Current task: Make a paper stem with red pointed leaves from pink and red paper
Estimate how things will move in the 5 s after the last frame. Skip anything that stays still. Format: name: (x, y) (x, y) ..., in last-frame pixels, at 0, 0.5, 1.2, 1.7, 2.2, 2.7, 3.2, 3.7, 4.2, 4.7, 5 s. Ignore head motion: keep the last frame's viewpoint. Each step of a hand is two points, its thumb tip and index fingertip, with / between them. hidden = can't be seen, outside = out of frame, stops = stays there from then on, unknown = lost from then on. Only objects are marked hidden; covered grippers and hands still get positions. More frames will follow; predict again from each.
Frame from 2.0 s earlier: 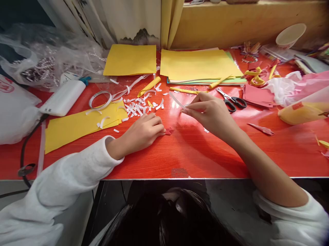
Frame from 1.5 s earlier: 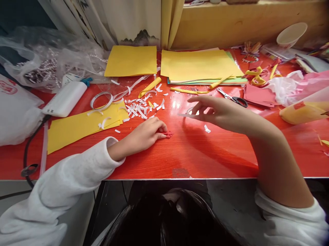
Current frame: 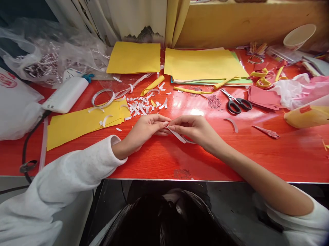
thin roll of double-sided tape: (185, 137) (183, 136) (184, 137) (183, 138) (183, 137) (182, 136) (184, 132) (187, 130) (183, 134) stops
left hand: (171, 122)/(173, 123) (166, 118)/(174, 123) (171, 125)/(173, 126) (170, 122)/(174, 129) (169, 122)/(174, 129) (167, 128)/(176, 126) (166, 128)/(174, 122) (168, 129)/(175, 125) stops
right hand: (170, 127)/(167, 129) (170, 127)/(167, 126) (170, 127)/(173, 131) (170, 128)/(169, 132) (167, 129)/(167, 132) (171, 130)/(166, 129) (172, 126)/(166, 111) (179, 130)/(171, 117) (172, 134)/(168, 115) stops

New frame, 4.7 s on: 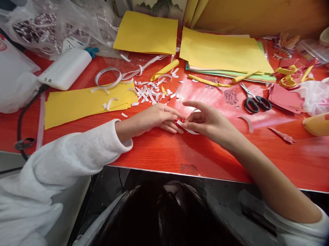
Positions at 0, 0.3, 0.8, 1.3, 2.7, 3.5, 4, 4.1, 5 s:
thin roll of double-sided tape: (196, 126) (196, 126) (196, 127) (197, 127) (204, 129) (204, 129) (201, 129) stops
left hand: (181, 119)/(190, 119) (181, 120)/(189, 120) (181, 124)/(191, 121) (181, 124)/(190, 121) (181, 123)/(187, 120) (182, 125)/(186, 121) (184, 124)/(189, 116) (184, 124)/(191, 117) (180, 128)/(190, 118)
right hand: (182, 124)/(181, 105) (183, 124)/(181, 105) (184, 125)/(181, 105) (184, 123)/(182, 106) (189, 120)/(184, 106) (185, 121)/(180, 107) (182, 122)/(179, 106) stops

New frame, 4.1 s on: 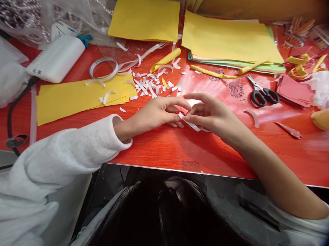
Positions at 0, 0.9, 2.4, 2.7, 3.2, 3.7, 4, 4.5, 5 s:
left hand: (187, 119)/(193, 111) (181, 123)/(192, 112) (185, 114)/(190, 114) (182, 123)/(191, 117) (182, 122)/(188, 120) (184, 117)/(190, 113) (184, 113)/(188, 114) stops
right hand: (184, 117)/(182, 99) (183, 117)/(182, 99) (187, 121)/(183, 101) (187, 120)/(182, 103) (185, 120)/(180, 104) stops

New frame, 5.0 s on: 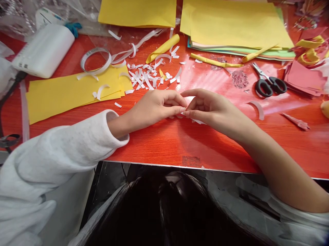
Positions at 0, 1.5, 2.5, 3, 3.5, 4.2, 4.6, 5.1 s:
small red paper leaf piece: (184, 111) (182, 101) (184, 99) (183, 101) (180, 105) stops
thin roll of double-sided tape: (203, 118) (207, 110) (207, 112) (205, 113) (205, 114) (206, 118) stops
left hand: (186, 110)/(189, 109) (179, 97)/(182, 95) (178, 95)/(182, 90) (178, 95)/(181, 92) (176, 99)/(179, 99) (176, 101)/(179, 102) (176, 101)/(179, 103) (178, 100)/(181, 100)
right hand: (182, 112)/(177, 99) (191, 108)/(194, 110) (189, 108)/(190, 112) (190, 107)/(190, 113) (191, 110)/(188, 111) (193, 111)/(189, 113) (191, 111)/(189, 108) (192, 111)/(188, 114)

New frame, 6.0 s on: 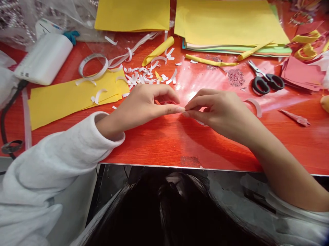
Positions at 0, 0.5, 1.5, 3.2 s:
small red paper leaf piece: (177, 105) (177, 105) (178, 88) (172, 75)
thin roll of double-sided tape: (204, 118) (204, 116) (169, 126) (163, 119)
left hand: (186, 107)/(180, 106) (175, 99)/(174, 103) (170, 85)/(175, 83) (178, 72)/(177, 48)
right hand: (186, 112)/(183, 117) (188, 111)/(181, 109) (188, 97)/(179, 103) (261, 82)/(261, 91)

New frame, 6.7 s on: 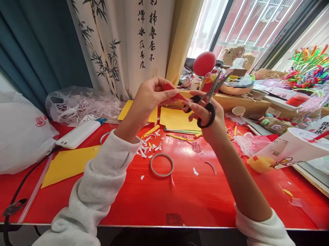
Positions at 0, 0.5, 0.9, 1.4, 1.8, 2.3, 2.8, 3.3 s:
small red paper leaf piece: (176, 96) (185, 97) (183, 100) (189, 95) (185, 95) (184, 98) (189, 98) (185, 101)
black-handled scissors: (208, 100) (236, 84) (242, 79) (202, 111) (198, 113) (196, 113) (197, 116) (196, 116)
left hand: (180, 91)/(172, 90) (193, 101)/(188, 99) (195, 95)/(189, 100) (199, 83)/(188, 89) (197, 81)/(184, 88) (197, 82)/(183, 92) (197, 83)/(184, 93) (194, 87)/(182, 96)
right hand: (190, 106)/(189, 95) (210, 89)/(208, 77) (209, 94)/(205, 80) (182, 123)/(195, 130) (176, 125)/(192, 130) (173, 124)/(189, 130) (174, 121)/(185, 126) (175, 124)/(186, 129)

